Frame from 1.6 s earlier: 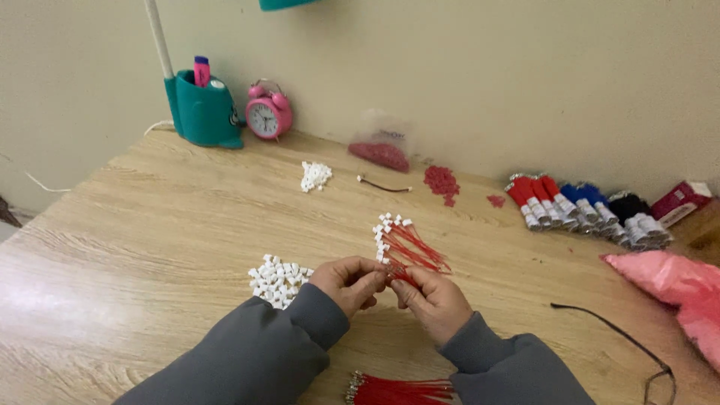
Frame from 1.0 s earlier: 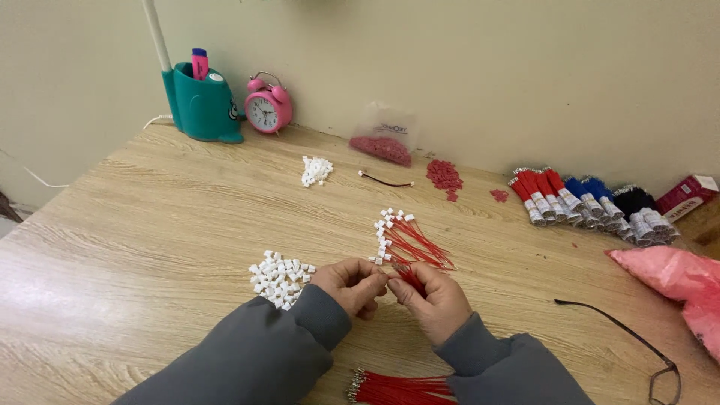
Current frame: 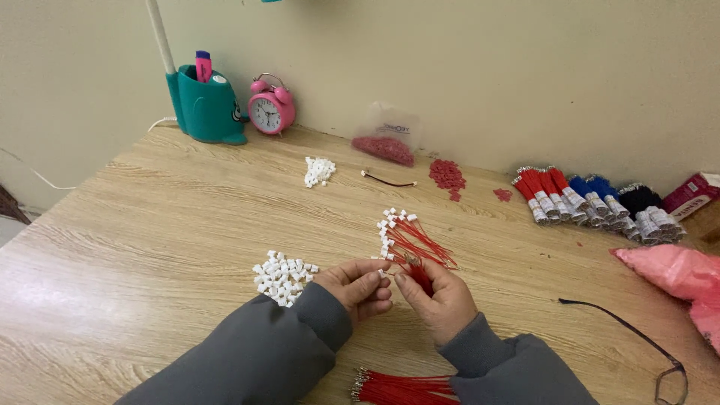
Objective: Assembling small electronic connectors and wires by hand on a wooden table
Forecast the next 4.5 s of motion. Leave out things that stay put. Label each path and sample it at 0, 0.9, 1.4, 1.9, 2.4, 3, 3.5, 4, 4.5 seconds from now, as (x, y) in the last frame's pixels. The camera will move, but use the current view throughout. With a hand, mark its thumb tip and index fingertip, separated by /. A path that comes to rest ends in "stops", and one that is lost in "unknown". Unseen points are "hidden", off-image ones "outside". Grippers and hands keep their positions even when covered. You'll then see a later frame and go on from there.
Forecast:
bunch of red wires: (419, 276) (417, 277) (415, 279) (415, 279) (407, 283) (432, 257) (443, 250) (427, 259) (401, 280)
left hand: (377, 277)/(387, 265) (373, 276)/(378, 267) (375, 278)/(382, 266) (374, 279)/(381, 269) (380, 279)/(381, 271) (318, 291)/(321, 282) (322, 268)/(321, 258) (336, 306)/(336, 286) (365, 286)/(359, 279)
right hand: (399, 280)/(398, 273) (398, 282)/(404, 287) (400, 284)/(400, 284) (400, 286)/(407, 288) (393, 285)/(394, 285) (424, 260)/(420, 257) (440, 252)/(434, 247) (419, 266)/(417, 264) (392, 288)/(386, 278)

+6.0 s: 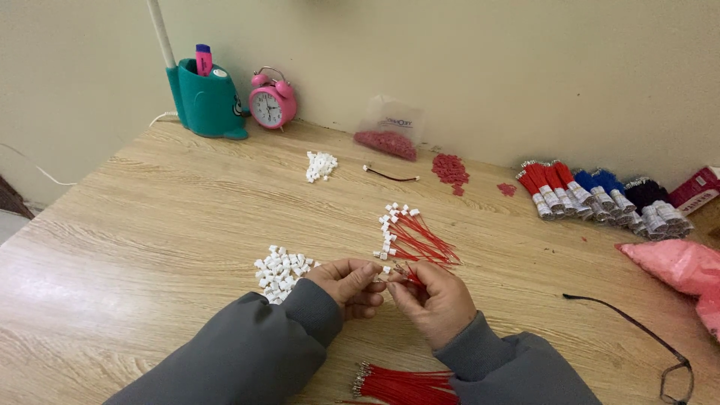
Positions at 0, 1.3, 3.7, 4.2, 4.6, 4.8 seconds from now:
bunch of red wires: (414, 281) (661, 324) hidden hidden hidden outside
black-framed eyeglasses: (660, 349) (631, 312) hidden hidden hidden hidden
right hand: (392, 286)/(391, 281) (630, 312)/(643, 288) unknown

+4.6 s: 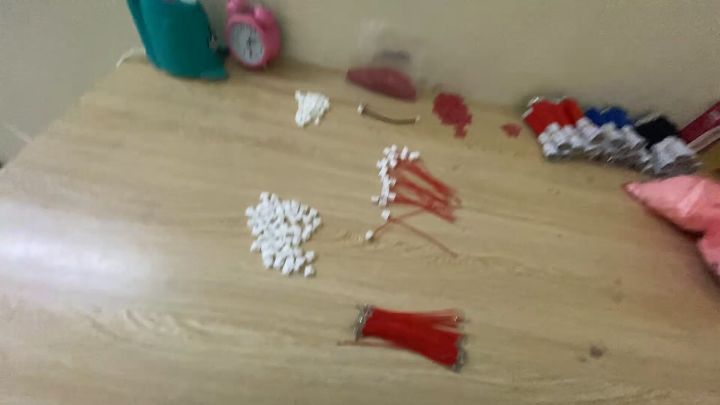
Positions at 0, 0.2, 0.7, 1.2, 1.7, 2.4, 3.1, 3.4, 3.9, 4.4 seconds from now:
bunch of red wires: hidden (659, 339) (417, 204) (420, 182) (420, 207) (411, 217) (423, 212) (418, 212) (420, 217) (420, 218)
white plastic connector: (386, 214) (386, 214) (386, 214) (395, 187) hidden hidden hidden hidden hidden hidden
white plastic connector: (369, 235) (369, 235) (369, 235) (375, 190) (375, 184) stops

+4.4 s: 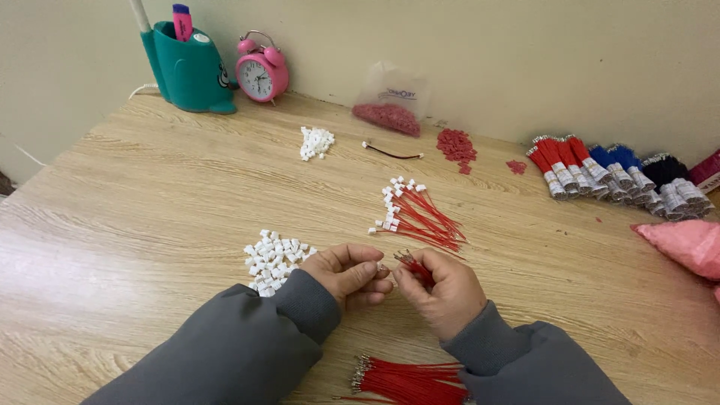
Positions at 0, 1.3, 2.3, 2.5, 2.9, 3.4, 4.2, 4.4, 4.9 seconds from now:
bunch of red wires: (417, 269) (448, 240) (494, 222) (558, 213) (409, 257) (406, 269) (417, 268) (420, 269) (415, 272)
white plastic connector: (379, 267) (384, 270) hidden hidden (368, 253) (367, 244) stops
left hand: (371, 268)/(376, 259) (324, 267)/(320, 252) (380, 288)/(388, 270) (392, 282)/(386, 272) (368, 255)/(367, 252) (381, 274)/(383, 273) (372, 261)/(375, 263) (366, 259)/(379, 257) (366, 255)/(372, 262)
right hand: (399, 272)/(401, 275) (437, 235)/(430, 235) (475, 218)/(459, 214) (535, 201)/(519, 196) (400, 263)/(402, 266) (397, 276)/(397, 281) (396, 274)/(394, 272) (397, 276)/(399, 271) (393, 280)/(390, 270)

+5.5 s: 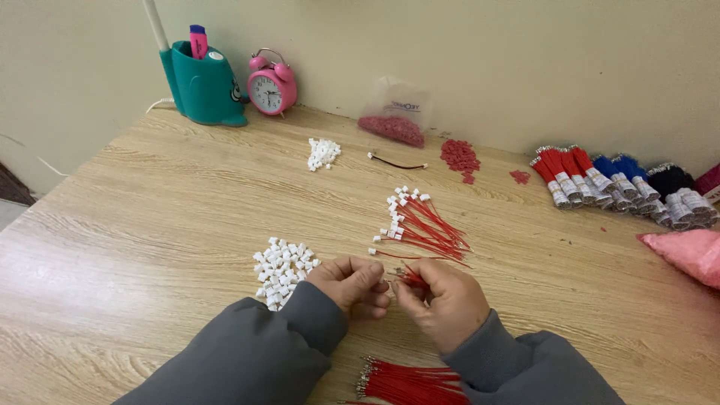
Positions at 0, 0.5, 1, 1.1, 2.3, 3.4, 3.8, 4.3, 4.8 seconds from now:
bunch of red wires: (413, 280) (407, 284) (428, 258) (438, 249) (408, 271) (420, 272) (419, 273) (409, 275) (406, 278)
white plastic connector: (384, 278) (384, 278) (389, 259) stops
left hand: (377, 268)/(378, 274) (378, 272)/(379, 277) (310, 234)/(313, 223) (322, 256)/(320, 245) (377, 274)/(384, 268) (375, 278)/(375, 267) (377, 280)/(381, 268) (374, 274)/(379, 265) (376, 272)/(382, 265)
right hand: (403, 285)/(407, 291) (394, 287)/(402, 294) (423, 263)/(419, 259) (432, 254)/(427, 240) (401, 280)/(400, 285) (400, 281)/(400, 278) (402, 281)/(404, 283) (394, 280)/(395, 277) (394, 282)/(396, 276)

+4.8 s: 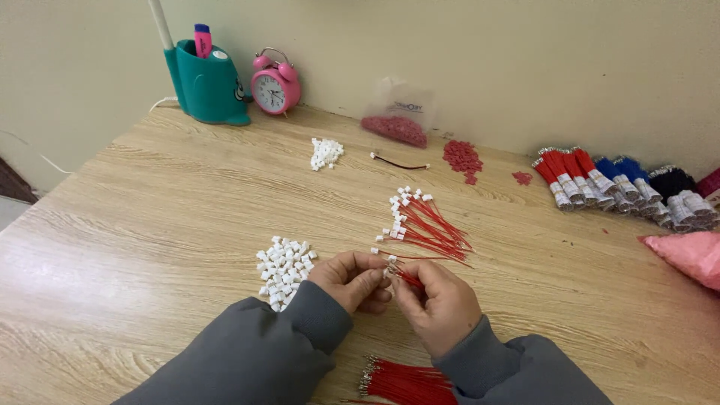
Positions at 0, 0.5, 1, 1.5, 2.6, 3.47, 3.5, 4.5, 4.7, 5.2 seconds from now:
bunch of red wires: (408, 278) (418, 260) (448, 246) (407, 274) (403, 278) (416, 277) stops
white plastic connector: (386, 272) (397, 260) (391, 265) stops
left hand: (378, 272)/(384, 265) (342, 251)/(348, 236) (332, 302)/(324, 285) (340, 285)/(353, 281) (377, 281)/(377, 281) (380, 276)/(382, 275) (380, 276)/(383, 274) (374, 280)/(382, 262) (377, 280)/(380, 263) (372, 274)/(377, 259)
right hand: (396, 282)/(398, 276) (416, 267)/(409, 257) (442, 250)/(430, 244) (402, 283)/(400, 282) (396, 288)/(391, 279) (398, 283)/(393, 275) stops

